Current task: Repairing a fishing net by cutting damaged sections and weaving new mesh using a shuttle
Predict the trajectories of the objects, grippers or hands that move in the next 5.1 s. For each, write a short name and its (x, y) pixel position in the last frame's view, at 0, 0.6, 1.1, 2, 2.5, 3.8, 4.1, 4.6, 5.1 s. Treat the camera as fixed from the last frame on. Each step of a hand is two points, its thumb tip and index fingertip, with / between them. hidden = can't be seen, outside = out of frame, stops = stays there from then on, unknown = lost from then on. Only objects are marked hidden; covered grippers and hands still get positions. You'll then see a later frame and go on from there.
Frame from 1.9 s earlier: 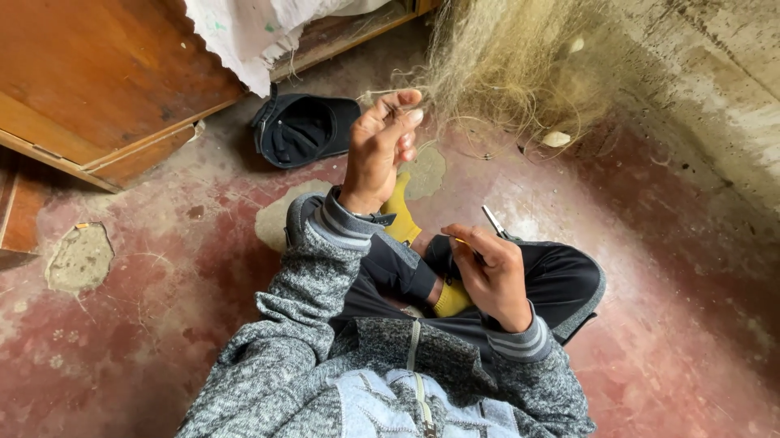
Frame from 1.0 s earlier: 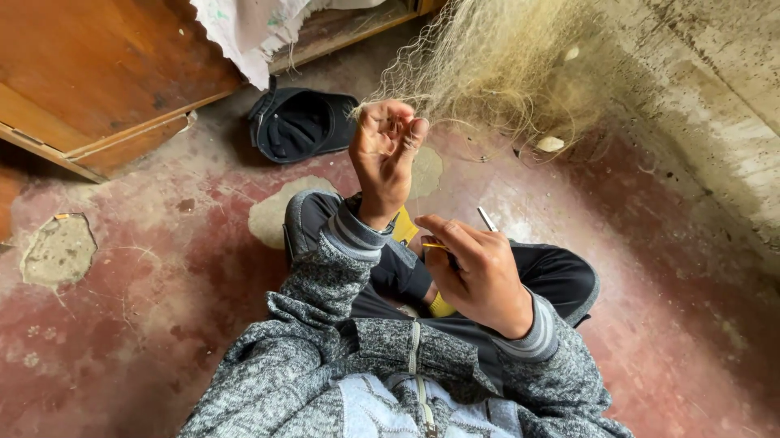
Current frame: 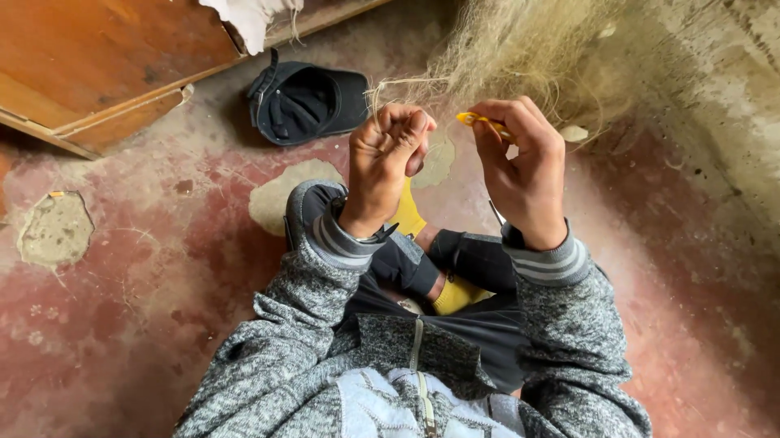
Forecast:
orange netting shuttle: (485, 123) (576, 99) (683, 89) (498, 137) (506, 149) (498, 155) (498, 155) (510, 160) (691, 207)
pale fishing net: (518, 51) (538, 48) (549, 40) (550, 55) (569, 66) (581, 76) (584, 75) (577, 74) (576, 73)
left hand: (422, 117)/(431, 125) (438, 130)/(446, 145) (427, 118)/(428, 131) (439, 137)/(446, 150) (440, 142)/(443, 154) (442, 152)/(448, 164) (446, 155)/(452, 167) (454, 148)/(456, 161) (462, 144)/(462, 159)
right hand: (480, 117)/(470, 115) (568, 92)/(567, 84) (670, 102)/(680, 86) (487, 138)/(481, 130) (493, 146)/(490, 135) (492, 155)/(491, 147) (492, 158)/(491, 150) (493, 162)/(490, 135) (711, 211)/(700, 195)

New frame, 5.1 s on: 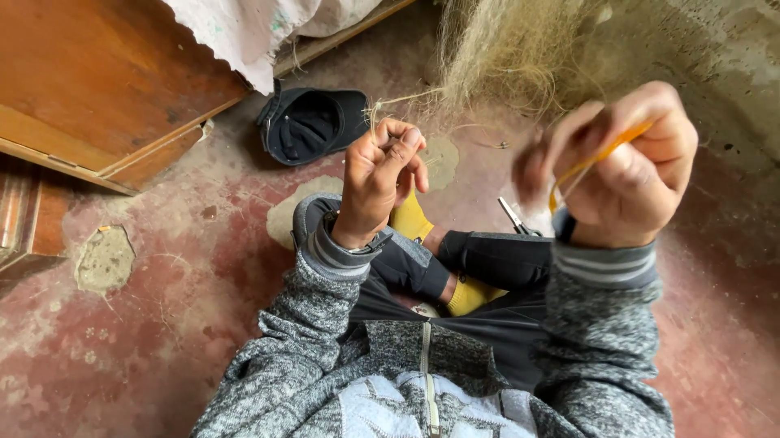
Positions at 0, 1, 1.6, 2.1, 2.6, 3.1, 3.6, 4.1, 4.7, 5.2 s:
orange netting shuttle: (597, 156) (451, 136) (478, 131) (478, 138) (482, 145) (472, 148) (471, 150) (462, 151) (426, 154) (593, 166)
pale fishing net: (509, 51) (498, 58) (497, 61) (501, 65) (498, 66) (501, 66) (503, 66) (508, 65) (504, 63) (492, 63)
left hand: (414, 133)/(419, 147) (408, 145)/(415, 143) (411, 138)/(416, 128) (408, 128)/(415, 129) (412, 133)/(417, 134) (414, 139)/(421, 138) (415, 140)/(422, 140) (421, 142)/(428, 142) (417, 145)/(424, 143) (408, 143)/(413, 146)
right hand: (611, 156)/(607, 143) (456, 131)/(447, 131) (488, 128)/(479, 132) (482, 136)/(473, 136) (472, 136)/(463, 137) (461, 138)/(451, 139) (461, 142)/(453, 137) (453, 141)/(449, 120) (433, 146)/(424, 142) (592, 165)/(594, 159)

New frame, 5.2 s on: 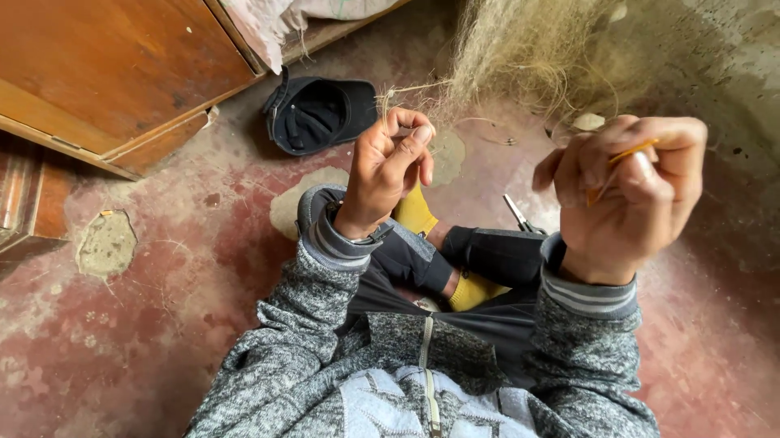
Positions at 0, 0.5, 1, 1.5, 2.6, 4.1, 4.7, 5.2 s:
orange netting shuttle: (624, 158) (540, 166) (560, 163) (528, 206) (472, 262) (474, 237) (470, 263) (454, 148)
left hand: (427, 131)/(432, 135) (418, 127)/(422, 131) (412, 118)/(420, 120) (447, 115)/(454, 118) (430, 116)/(447, 115) (434, 104)/(437, 116) (431, 109)/(435, 125) (392, 115)/(418, 102)
right hand: (624, 157)/(626, 152) (511, 171)/(507, 170) (532, 157)/(518, 157) (506, 202)/(493, 197) (468, 258)/(450, 248) (453, 231)/(441, 219) (441, 249)/(431, 247) (431, 152)/(423, 146)

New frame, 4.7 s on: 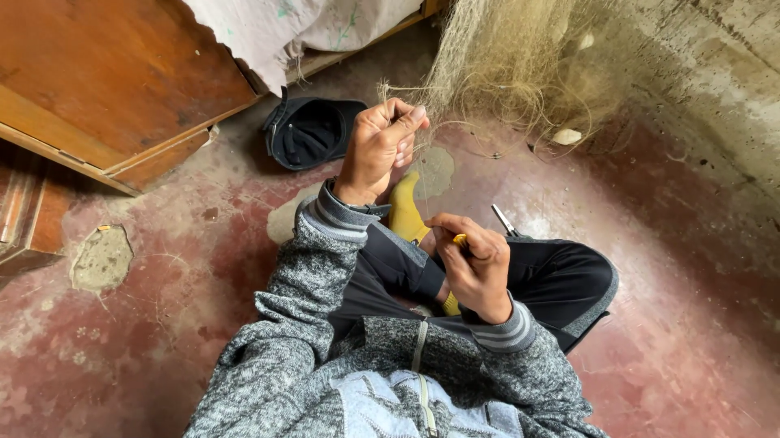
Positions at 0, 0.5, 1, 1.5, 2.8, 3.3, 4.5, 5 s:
orange netting shuttle: (461, 241) (443, 144) (458, 154) (466, 154) (404, 255) (392, 261) (557, 256) (470, 272)
pale fishing net: (500, 61) (495, 56) (473, 54) (473, 54) (467, 52) (476, 60) (557, 67) (559, 56)
left hand: (421, 108)/(425, 124) (387, 113)/(410, 103) (363, 113)/(380, 105) (381, 122)/(384, 116) (384, 160)/(380, 161) (398, 170)/(382, 168) (461, 173)/(451, 174) (484, 175)/(467, 168)
right hand: (434, 230)/(425, 227) (423, 148)/(415, 143) (435, 150)/(431, 152) (444, 149)/(440, 149) (384, 251)/(377, 248) (380, 259)/(384, 270) (557, 263)/(535, 248) (478, 277)/(450, 271)

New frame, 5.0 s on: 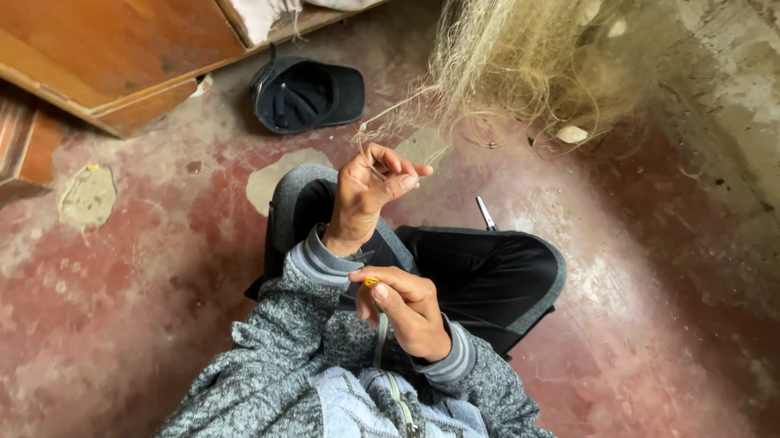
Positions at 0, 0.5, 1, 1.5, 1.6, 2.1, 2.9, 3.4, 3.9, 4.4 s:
orange netting shuttle: (372, 282) (411, 160) (374, 123) (383, 129) (384, 131) (368, 127) (483, 114) (456, 151) (474, 219) (292, 241)
pale fishing net: (506, 58) (442, 30) (406, 4) (419, 15) (422, 15) (432, 16) (417, 7) (409, 6) stops
left hand: (413, 180)/(397, 170) (372, 156)/(355, 156) (342, 121)/(331, 123) (350, 129)/(340, 129) (352, 130)/(342, 130) (359, 143)/(350, 140) (345, 133)/(337, 128) (336, 127)/(325, 124) (335, 121)/(325, 122) (345, 117)/(337, 115)
right hand: (377, 289)/(353, 278) (412, 161)/(405, 161) (382, 123)/(373, 115) (381, 123)/(377, 117) (381, 128)/(378, 121) (371, 125)/(374, 112) (490, 114)/(496, 95) (465, 140)/(462, 144) (480, 216)/(487, 202) (305, 249)/(316, 263)

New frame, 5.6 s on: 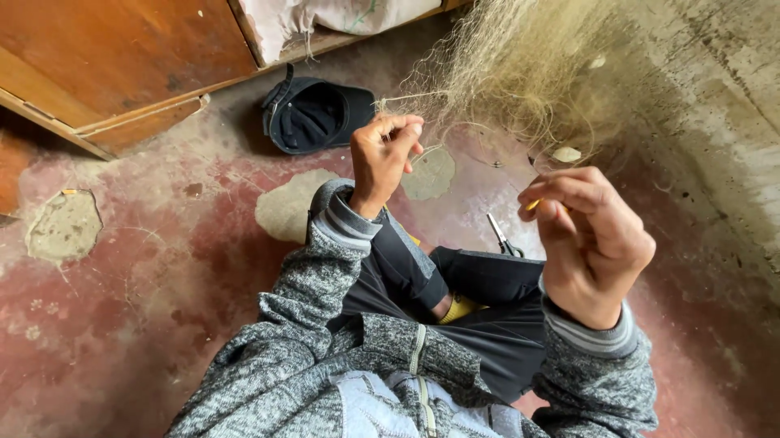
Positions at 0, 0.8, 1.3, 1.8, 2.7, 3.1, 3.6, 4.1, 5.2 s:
orange netting shuttle: (535, 204) (511, 177) (516, 194) (485, 134) (503, 148) (501, 145) hidden hidden (427, 151)
left hand: (417, 125)/(422, 123) (420, 131)/(423, 132) (417, 130)/(419, 134) (424, 143)/(429, 142) (441, 135)/(444, 138) (436, 147)/(440, 139) (427, 143)/(430, 138) (429, 155)/(431, 155) (415, 134)/(421, 133)
right hand: (549, 194)/(535, 196) (521, 179)/(508, 175) (523, 191)/(514, 188) (451, 131)/(444, 127) (469, 145)/(465, 144) (468, 139)/(465, 139) (516, 137)/(478, 126) (480, 103)/(464, 97) (422, 154)/(420, 158)

